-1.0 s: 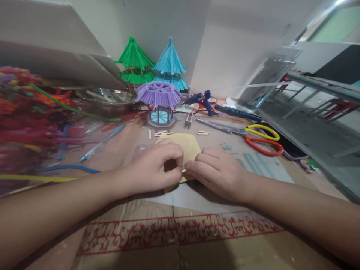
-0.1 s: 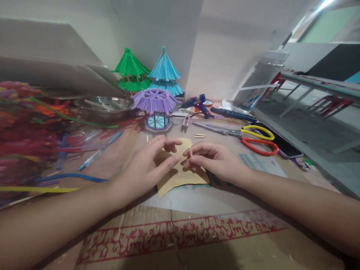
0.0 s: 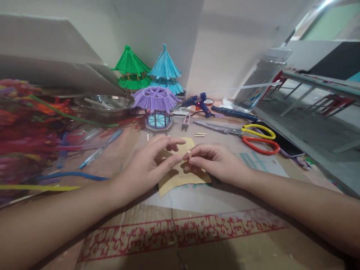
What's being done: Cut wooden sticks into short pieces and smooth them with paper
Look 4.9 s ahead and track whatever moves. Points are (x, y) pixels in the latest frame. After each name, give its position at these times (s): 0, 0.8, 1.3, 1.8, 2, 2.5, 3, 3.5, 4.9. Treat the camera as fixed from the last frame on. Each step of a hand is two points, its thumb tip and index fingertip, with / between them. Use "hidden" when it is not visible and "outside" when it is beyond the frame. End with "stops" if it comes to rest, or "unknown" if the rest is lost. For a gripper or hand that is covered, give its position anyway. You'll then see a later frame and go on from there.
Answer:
short wooden stick: (189, 153) (181, 158) (182, 161) (183, 163) (183, 162) (185, 164) (185, 164) (184, 165) (205, 131)
short wooden stick: hidden outside outside outside outside (189, 212) (188, 165) (187, 165) hidden
left hand: (179, 155)/(184, 144) (180, 159)/(177, 160) (181, 162)/(178, 163) (181, 163)/(178, 164) (181, 163)/(179, 164) (182, 163)/(179, 165) (185, 167)/(183, 171) (185, 168)/(184, 168) (184, 175)/(186, 161)

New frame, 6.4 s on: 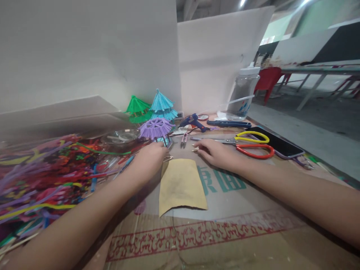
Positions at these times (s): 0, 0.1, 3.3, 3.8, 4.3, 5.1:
yellow sandpaper sheet: (182, 185) (182, 185) (182, 185) (182, 185) (200, 210) (184, 189)
right hand: (198, 151)/(194, 148) (197, 151)/(194, 148) (185, 188)/(154, 196) (185, 203)/(157, 209) (189, 181)/(179, 166) (187, 162)/(192, 166)

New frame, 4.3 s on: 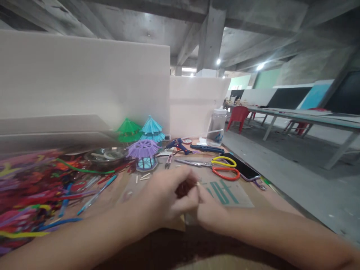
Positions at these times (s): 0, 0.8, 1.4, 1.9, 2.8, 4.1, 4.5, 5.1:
yellow sandpaper sheet: (174, 222) (165, 209) (170, 210) (170, 209) (170, 208) (164, 208) stops
short wooden stick: hidden (170, 187) hidden hidden hidden (165, 195) stops
left hand: (191, 189)/(197, 190) (167, 194)/(167, 201) (161, 209)/(164, 195) (163, 209)/(165, 197) (163, 208)/(166, 198) (164, 199)/(163, 199) (162, 198)/(163, 200) (162, 196)/(162, 202)
right hand: (168, 196)/(162, 184) (168, 181)/(172, 186) (171, 188)/(170, 193) (175, 191)/(170, 192) (171, 197)/(170, 201) (164, 193)/(168, 192) (165, 193)/(167, 192) (165, 194)/(167, 195)

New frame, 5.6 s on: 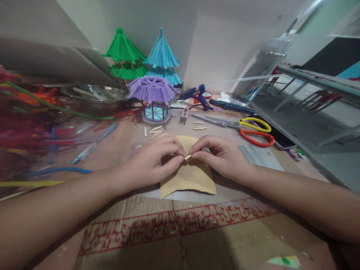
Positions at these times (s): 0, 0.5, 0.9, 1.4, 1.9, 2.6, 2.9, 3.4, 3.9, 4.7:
left hand: (183, 158)/(185, 164) (183, 159)/(184, 165) (181, 158)/(181, 161) (176, 160)/(178, 163) (181, 158)/(182, 161) (179, 158)/(179, 162) (180, 159)/(182, 161) stops
right hand: (190, 155)/(190, 157) (190, 157)/(188, 160) (189, 157)/(187, 159) (189, 159)/(186, 165) (189, 156)/(188, 160) (189, 157)/(185, 162) (190, 156)/(187, 160) (187, 159)/(184, 159) (190, 154)/(184, 160) (188, 158)/(180, 158)

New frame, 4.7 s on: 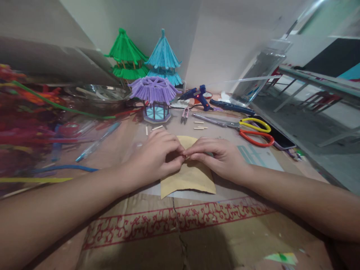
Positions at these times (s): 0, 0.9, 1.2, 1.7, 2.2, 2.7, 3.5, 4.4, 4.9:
short wooden stick: (186, 157) (185, 162) (184, 161) (188, 156) (188, 153) (188, 155) (193, 147) (192, 148) (201, 150)
left hand: (183, 156)/(181, 159) (177, 157)/(179, 161) (175, 149)/(174, 152) (187, 154)/(182, 158) (184, 154)/(180, 158) (183, 154)/(180, 158) (188, 155)/(186, 158) (185, 154)/(186, 162) (183, 160)/(186, 155)
right hand: (189, 157)/(181, 157) (189, 156)/(186, 161) (187, 156)/(185, 161) (189, 153)/(187, 154) (186, 156)/(185, 160) (187, 159)/(188, 162) (191, 149)/(190, 152) (188, 148)/(190, 151) (197, 148)/(200, 154)

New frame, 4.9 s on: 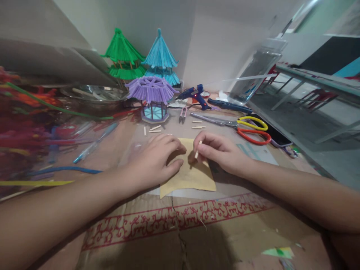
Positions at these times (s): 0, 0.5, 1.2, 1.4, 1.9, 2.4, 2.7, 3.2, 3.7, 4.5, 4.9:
short wooden stick: (199, 149) hidden hidden hidden hidden hidden hidden hidden hidden (192, 144) (189, 152)
left hand: (182, 159)/(184, 154) (180, 158)/(183, 155) (190, 173)/(186, 149) (189, 173)/(185, 149) (188, 173)/(185, 149) (188, 173)/(185, 150) (188, 173)/(184, 149) (187, 173)/(185, 150) (188, 173)/(184, 150) (185, 154)/(186, 154) (187, 156)/(184, 158)
right hand: (195, 147)/(198, 153) (199, 195)/(204, 184) (194, 156)/(194, 161) (196, 148)/(196, 154) (194, 153)/(193, 157) (194, 152)/(192, 157) (194, 148)/(194, 152) (192, 152)/(191, 155) (193, 144)/(193, 149) (193, 144)/(195, 143) (191, 148)/(191, 151)

